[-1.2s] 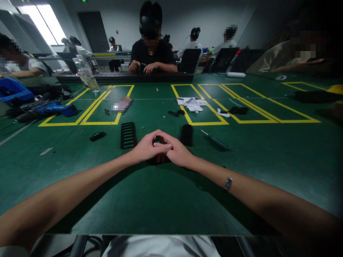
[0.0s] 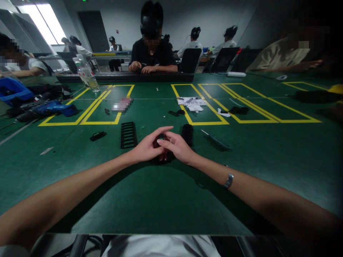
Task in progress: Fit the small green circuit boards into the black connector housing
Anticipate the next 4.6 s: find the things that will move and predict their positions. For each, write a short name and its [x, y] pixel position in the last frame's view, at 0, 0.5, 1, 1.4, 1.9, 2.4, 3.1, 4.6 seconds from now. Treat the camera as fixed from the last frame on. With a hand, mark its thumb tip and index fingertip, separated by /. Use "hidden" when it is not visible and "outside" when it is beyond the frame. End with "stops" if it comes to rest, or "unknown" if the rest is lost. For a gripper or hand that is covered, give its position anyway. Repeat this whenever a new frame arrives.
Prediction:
left hand: [168, 151]/[173, 128] [167, 148]/[173, 130] [166, 148]/[174, 130] [171, 150]/[171, 128] [172, 144]/[171, 133] stops

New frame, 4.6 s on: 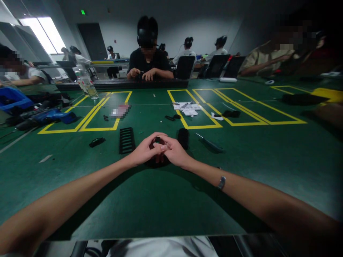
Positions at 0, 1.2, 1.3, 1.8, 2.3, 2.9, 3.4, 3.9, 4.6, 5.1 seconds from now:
black connector housing: [158, 143] [160, 147] [160, 146] [158, 146] [159, 144] [159, 150] stops
left hand: [166, 148]/[168, 137] [162, 151]/[165, 141] [162, 150]/[164, 141] [160, 153]/[161, 144] [161, 148]/[161, 142] [160, 155]/[159, 147] stops
right hand: [154, 145]/[155, 146] [161, 136]/[159, 146] [161, 135]/[159, 146] [158, 139]/[156, 147] [160, 138]/[156, 144] [156, 143]/[155, 149] [157, 145]/[156, 151] stops

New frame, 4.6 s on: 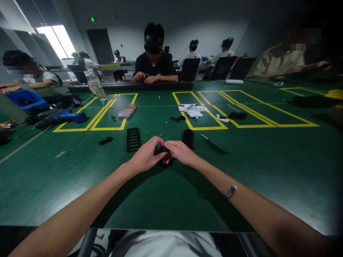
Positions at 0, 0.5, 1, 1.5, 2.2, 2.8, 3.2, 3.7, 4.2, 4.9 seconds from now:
small green circuit board: [159, 147] [159, 146] [159, 147] hidden hidden hidden [161, 145] [164, 147] [167, 149] [165, 145]
left hand: [165, 153]/[165, 146] [165, 153]/[164, 146] [165, 153]/[163, 147] [165, 151]/[163, 147] [166, 151]/[162, 149] [167, 151]/[163, 151] [161, 144]/[162, 143] [164, 148]/[165, 143] [168, 151]/[170, 147] [165, 147]/[164, 147]

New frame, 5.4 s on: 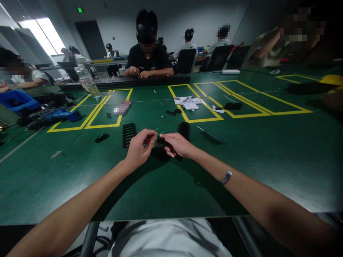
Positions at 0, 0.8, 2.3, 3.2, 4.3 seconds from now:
small green circuit board: [158, 136] [163, 142] [163, 143] [160, 140] [160, 140]
left hand: [156, 139]/[157, 136] [162, 142]/[165, 141] [162, 142]/[166, 139] [167, 148]/[161, 137] [163, 144]/[165, 136]

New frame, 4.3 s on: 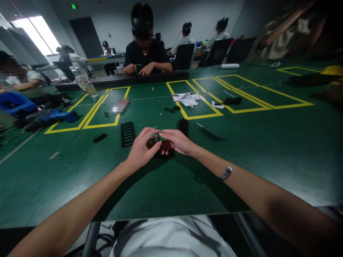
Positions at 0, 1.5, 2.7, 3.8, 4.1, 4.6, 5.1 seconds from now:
small green circuit board: [158, 138] [159, 139] [159, 142] [159, 142] [160, 142] [159, 145] [158, 143]
left hand: [160, 142]/[163, 133] [165, 143]/[165, 134] [168, 149]/[166, 140] [161, 151]/[168, 133] [166, 153]/[167, 132] [167, 150]/[168, 138] [169, 151]/[169, 140]
right hand: [160, 135]/[158, 138] [157, 141]/[154, 140] [157, 144]/[154, 143] [157, 147]/[162, 147] [158, 147]/[163, 147] [158, 149]/[154, 147] [156, 148]/[155, 147]

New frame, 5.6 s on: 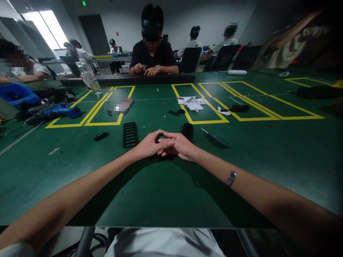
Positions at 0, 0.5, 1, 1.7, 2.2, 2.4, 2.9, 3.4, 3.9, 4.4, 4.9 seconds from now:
left hand: [173, 142]/[170, 137] [171, 142]/[169, 135] [170, 141]/[167, 136] [170, 141]/[169, 135] [170, 140]/[169, 136] [170, 141]/[169, 136] [165, 145]/[170, 132] stops
right hand: [159, 142]/[154, 135] [157, 139]/[153, 133] [156, 139]/[153, 136] [157, 139]/[153, 136] [157, 140]/[153, 137] [157, 139]/[154, 138] [157, 139]/[156, 139] [158, 139]/[156, 139] [158, 138]/[158, 142] stops

